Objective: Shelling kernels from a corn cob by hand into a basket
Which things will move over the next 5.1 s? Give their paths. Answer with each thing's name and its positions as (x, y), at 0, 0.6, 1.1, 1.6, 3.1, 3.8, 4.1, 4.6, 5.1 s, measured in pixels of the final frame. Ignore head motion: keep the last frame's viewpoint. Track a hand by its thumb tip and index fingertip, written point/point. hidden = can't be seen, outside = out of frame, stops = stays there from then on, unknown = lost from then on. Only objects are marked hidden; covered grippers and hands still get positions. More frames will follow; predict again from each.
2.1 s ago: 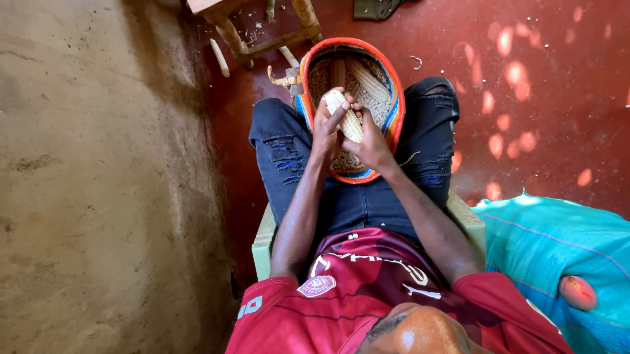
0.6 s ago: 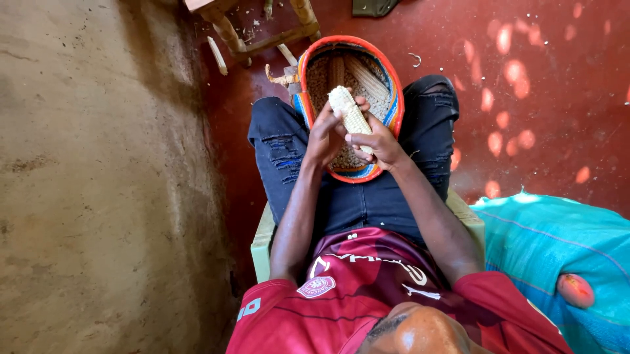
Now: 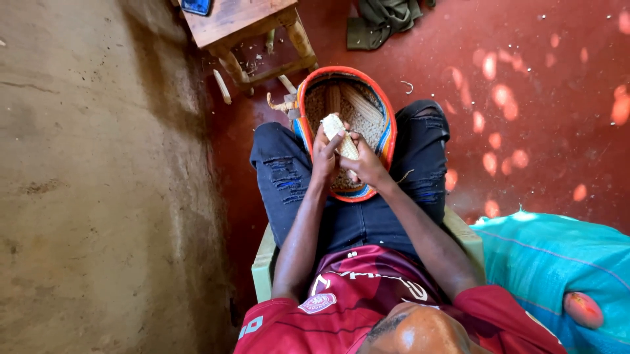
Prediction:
white corn cob: (342, 143) (344, 145) (344, 149) (354, 154) (360, 143) (343, 148) (348, 148) (332, 143) (332, 146)
left hand: (342, 131)/(340, 118) (342, 131)/(341, 120) (343, 134)/(341, 122) (345, 134)/(357, 117) (349, 139)/(353, 126) (349, 138)/(350, 134) (350, 140)/(351, 128) (337, 130)/(338, 133) (341, 137)/(336, 133)
right hand: (335, 160)/(346, 140) (335, 160)/(343, 148) (338, 157)/(341, 151) (345, 144)/(344, 136) (361, 124)/(355, 118) (353, 130)/(351, 113) (357, 128)/(355, 119) (337, 169)/(345, 149) (341, 164)/(354, 137)

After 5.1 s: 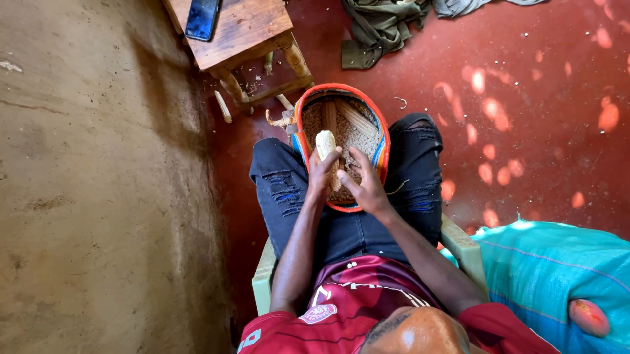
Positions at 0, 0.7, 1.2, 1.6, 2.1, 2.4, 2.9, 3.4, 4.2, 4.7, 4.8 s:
white corn cob: (329, 157) (344, 163) (352, 157) (352, 157) (357, 156) (352, 148) (344, 157) (347, 157) (336, 148) (340, 148) (335, 152)
left hand: (337, 148)/(332, 145) (341, 147)/(349, 129) (338, 143)/(347, 134) (341, 145)/(346, 134) (340, 145)/(346, 133) (347, 150)/(352, 137) (348, 151)/(354, 150) (358, 154)/(356, 148) (341, 144)/(338, 132) stops
right hand: (337, 173)/(350, 147) (340, 161)/(333, 152) (341, 155)/(342, 144) (339, 158)/(341, 147) (341, 151)/(345, 146) (349, 141)/(350, 126) (346, 142)/(340, 119) (349, 138)/(339, 123) (346, 148)/(343, 139) stops

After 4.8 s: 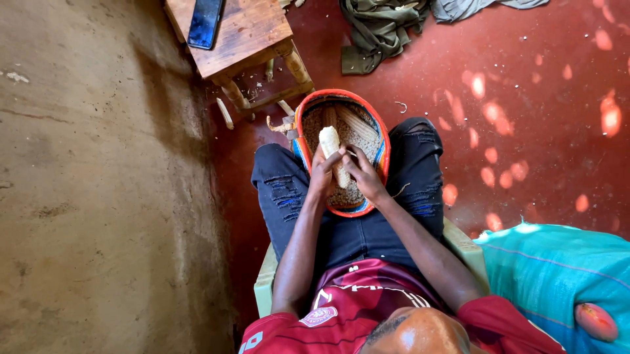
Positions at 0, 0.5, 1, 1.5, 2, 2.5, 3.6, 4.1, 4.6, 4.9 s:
white corn cob: (335, 155) (333, 155) (340, 162) (349, 161) (350, 161) (352, 147) (336, 151) (341, 155) (348, 152) (345, 157)
left hand: (342, 149)/(337, 138) (340, 147)/(336, 138) (335, 143)/(343, 129) (341, 144)/(346, 121) (340, 146)/(347, 124) (346, 150)/(348, 134) (347, 148)/(344, 141) (335, 139)/(348, 128) (336, 140)/(349, 126) (341, 143)/(344, 129)
right hand: (344, 153)/(341, 141) (345, 155)/(341, 146) (340, 162)/(335, 151) (341, 161)/(340, 151) (342, 163)/(340, 150) (349, 144)/(349, 132) (353, 139)/(350, 123) (346, 156)/(338, 145) (345, 157)/(344, 145) (338, 165)/(338, 152)

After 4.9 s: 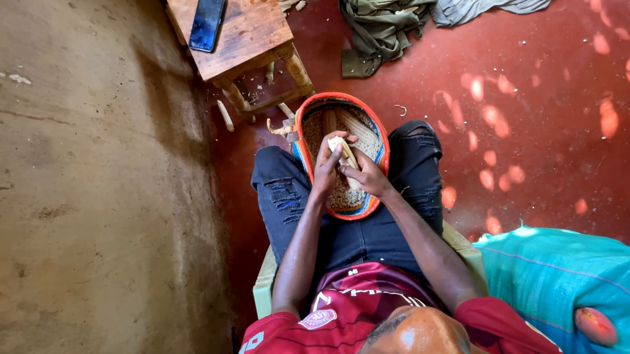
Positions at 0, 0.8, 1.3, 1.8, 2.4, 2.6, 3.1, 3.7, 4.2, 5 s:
white corn cob: (345, 160) (342, 161) (340, 161) (350, 158) (355, 155) (346, 157) (347, 155) (332, 153) (339, 151) (331, 153)
left hand: (341, 146)/(344, 132) (336, 151)/(340, 141) (333, 150)/(338, 141) (332, 144)/(337, 132) (350, 157)/(360, 152) (350, 162)/(351, 152) (356, 160)/(355, 149) (344, 150)/(339, 146) (345, 153)/(337, 140) (343, 148)/(337, 139)
right hand: (339, 168)/(338, 155) (336, 171)/(342, 156) (337, 171)/(340, 155) (340, 164)/(343, 151) (351, 143)/(360, 123) (350, 140)/(350, 126) (356, 137)/(354, 127) (354, 146)/(349, 138) (354, 150)/(349, 144) (346, 156)/(339, 150)

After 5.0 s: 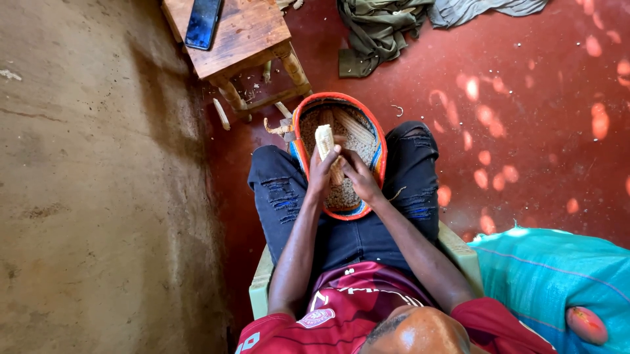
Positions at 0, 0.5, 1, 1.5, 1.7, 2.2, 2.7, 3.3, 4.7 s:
white corn cob: (329, 152) (343, 155) (350, 155) (348, 156) (349, 155) (354, 156) (348, 154) (333, 146) (333, 142)
left hand: (341, 148)/(334, 139) (343, 144)/(349, 139) (342, 146)/(346, 130) (339, 147)/(343, 136) (335, 145)/(338, 135) (337, 147)/(342, 136) (340, 150)/(344, 140) (326, 141)/(330, 132) (323, 137)/(336, 131)
right hand: (343, 156)/(336, 150) (340, 163)/(337, 156) (341, 160)/(343, 148) (339, 164)/(340, 151) (338, 164)/(339, 152) (340, 156)/(344, 151) (349, 145)/(340, 148) (338, 157)/(331, 153) (330, 159)/(335, 149)

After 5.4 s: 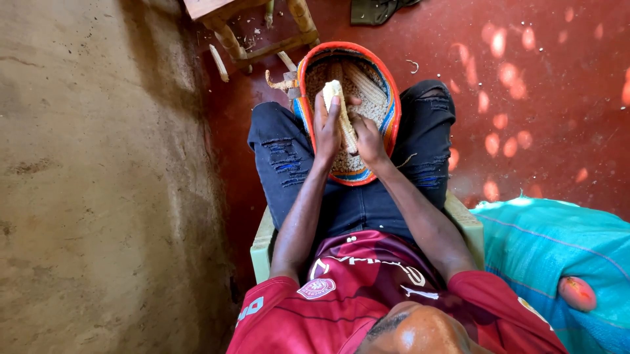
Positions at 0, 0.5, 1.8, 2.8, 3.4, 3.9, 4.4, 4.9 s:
left hand: (335, 98)/(340, 89) (331, 109)/(335, 97) (353, 115)/(348, 98) (357, 120)/(353, 98) (355, 114)/(346, 100) (353, 112)/(345, 97) (356, 115)/(348, 93) (351, 108)/(341, 97)
right hand: (353, 112)/(344, 131) (358, 107)/(366, 93) (346, 133)/(348, 135) (342, 137)/(344, 136) (341, 138)/(344, 135) (342, 138)/(345, 135) (346, 133)/(350, 130) (348, 135)/(355, 131)

